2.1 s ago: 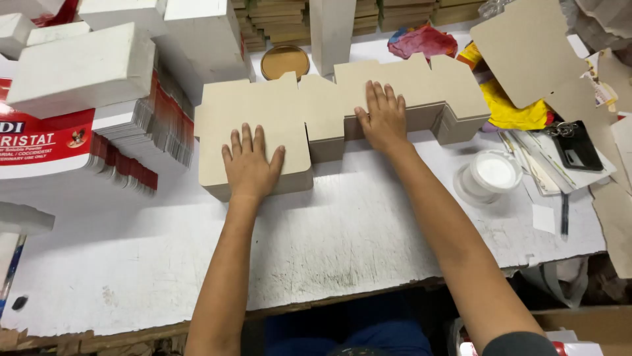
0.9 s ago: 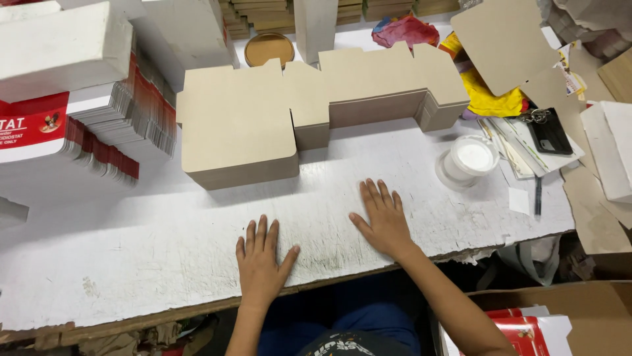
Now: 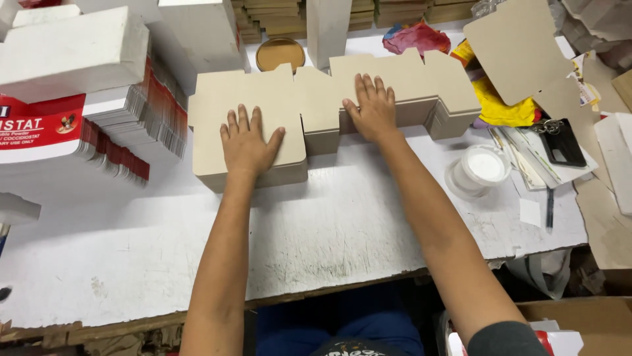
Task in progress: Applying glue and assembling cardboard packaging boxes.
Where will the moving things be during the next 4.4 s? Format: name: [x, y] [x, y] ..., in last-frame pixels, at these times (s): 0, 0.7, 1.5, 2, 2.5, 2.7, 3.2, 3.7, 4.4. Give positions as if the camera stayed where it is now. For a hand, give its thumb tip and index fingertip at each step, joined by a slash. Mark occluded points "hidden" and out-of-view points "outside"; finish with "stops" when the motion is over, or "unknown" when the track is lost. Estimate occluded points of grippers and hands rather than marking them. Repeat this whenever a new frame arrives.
left hand: [282, 129]/[254, 106] [310, 238]/[292, 207] [239, 138]/[186, 124] [252, 148]/[199, 136] [244, 145]/[195, 133] [247, 145]/[199, 132] [244, 144]/[197, 130] [288, 128]/[268, 103] [287, 137]/[256, 107]
right hand: [345, 101]/[359, 74] [361, 210]/[372, 180] [359, 209]/[373, 178] [363, 207]/[378, 176] [363, 209]/[377, 178] [362, 207]/[377, 177] [365, 195]/[378, 166] [350, 101]/[367, 70] [353, 130]/[371, 95]

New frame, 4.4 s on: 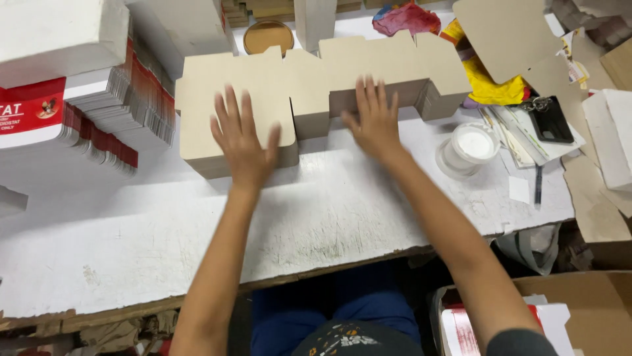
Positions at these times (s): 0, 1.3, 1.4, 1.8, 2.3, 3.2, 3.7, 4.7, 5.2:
red and white printed carton blank with tan back: [306, 81] [306, 81] [306, 81] [306, 81] [306, 81] [272, 148] [305, 235] [325, 245] [324, 246]
left hand: [277, 124]/[244, 93] [272, 124]/[251, 101] [273, 125]/[252, 103] [272, 124]/[251, 103] [249, 144]/[229, 133] [126, 245]/[125, 234] [257, 280]/[271, 254] [290, 259]/[271, 229] [337, 329]/[316, 263]
right hand: [344, 116]/[361, 80] [343, 100]/[359, 64] [343, 100]/[357, 63] [343, 100]/[357, 65] [344, 99]/[357, 65] [345, 158]/[349, 129] [362, 223]/[371, 189] [383, 215]/[391, 178] [446, 182]/[473, 155]

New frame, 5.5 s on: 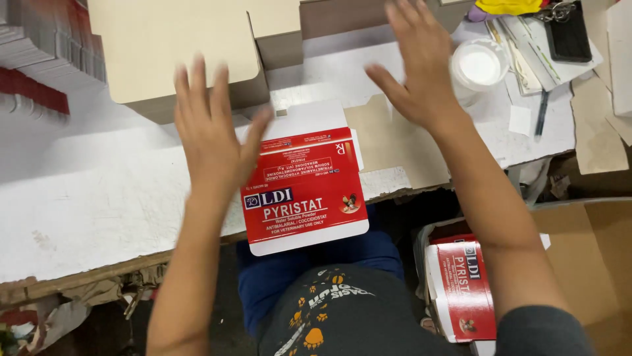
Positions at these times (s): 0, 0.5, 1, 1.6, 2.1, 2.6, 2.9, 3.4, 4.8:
left hand: [271, 113]/[224, 68] [238, 56]/[206, 26] [239, 54]/[206, 24] [239, 56]/[206, 26] [239, 56]/[207, 28] [240, 56]/[207, 27] [239, 56]/[207, 27] [238, 57]/[204, 28] [242, 52]/[209, 24]
right hand: [368, 66]/[391, 17] [316, 15]/outside [316, 11]/outside [317, 17]/outside [316, 15]/outside [317, 15]/outside [317, 15]/outside [314, 17]/outside [319, 9]/outside

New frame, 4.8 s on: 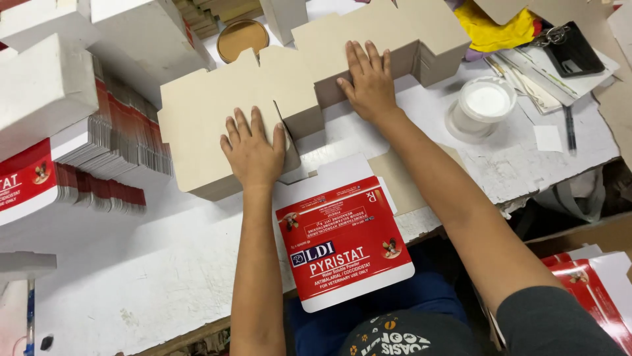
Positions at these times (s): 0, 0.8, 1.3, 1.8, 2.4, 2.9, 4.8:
left hand: [279, 126]/[253, 108] [279, 124]/[252, 105] [275, 125]/[249, 107] [277, 126]/[250, 109] [276, 126]/[251, 108] [266, 128]/[255, 117] unknown
right hand: [338, 79]/[349, 41] [340, 79]/[351, 40] [338, 80]/[350, 43] [337, 76]/[348, 41] [337, 75]/[348, 41] [338, 74]/[349, 39] [414, 170]/[427, 139]

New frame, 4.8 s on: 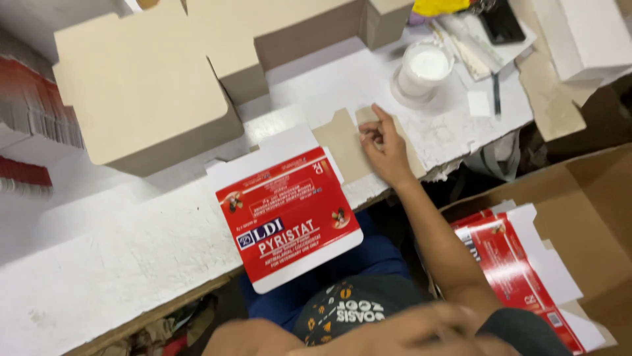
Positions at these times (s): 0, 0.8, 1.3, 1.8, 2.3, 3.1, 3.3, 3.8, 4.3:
red and white printed carton blank with tan back: [300, 198] [300, 198] [300, 198] [300, 198] [294, 203] [293, 205] [287, 197] [291, 204] [288, 197]
right hand: [365, 138]/[376, 106] [359, 141]/[370, 106] [360, 140]/[371, 105] [346, 145]/[354, 109] [333, 144]/[323, 118] [343, 185]/[309, 176] [337, 187]/[307, 167] [310, 128]/[293, 102] [417, 88]/[439, 58]

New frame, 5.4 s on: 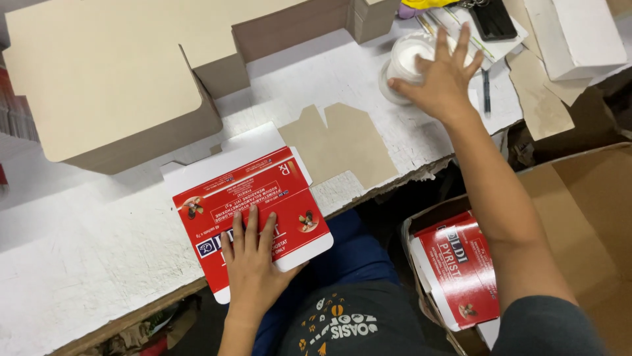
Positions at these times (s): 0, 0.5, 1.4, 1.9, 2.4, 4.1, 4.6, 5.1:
red and white printed carton blank with tan back: [265, 201] [263, 203] [262, 203] [259, 201] [251, 205] [253, 205] [252, 203] [261, 230]
red and white printed carton blank with tan back: [196, 28] [196, 28] [196, 28] [196, 28] [196, 28] [196, 28] [193, 139] [191, 213]
left hand: [305, 261]/[270, 214] [301, 272]/[267, 218] [306, 268]/[268, 218] [305, 274]/[264, 216] [246, 230]/[207, 208] [310, 197]/[292, 166] [310, 194]/[292, 163] [218, 213]/[206, 185]
right hand: [393, 86]/[421, 60] [423, 94]/[412, 87] [312, 156]/[297, 151] [352, 171]/[337, 145] [340, 163]/[338, 119] [293, 23]/outside unknown

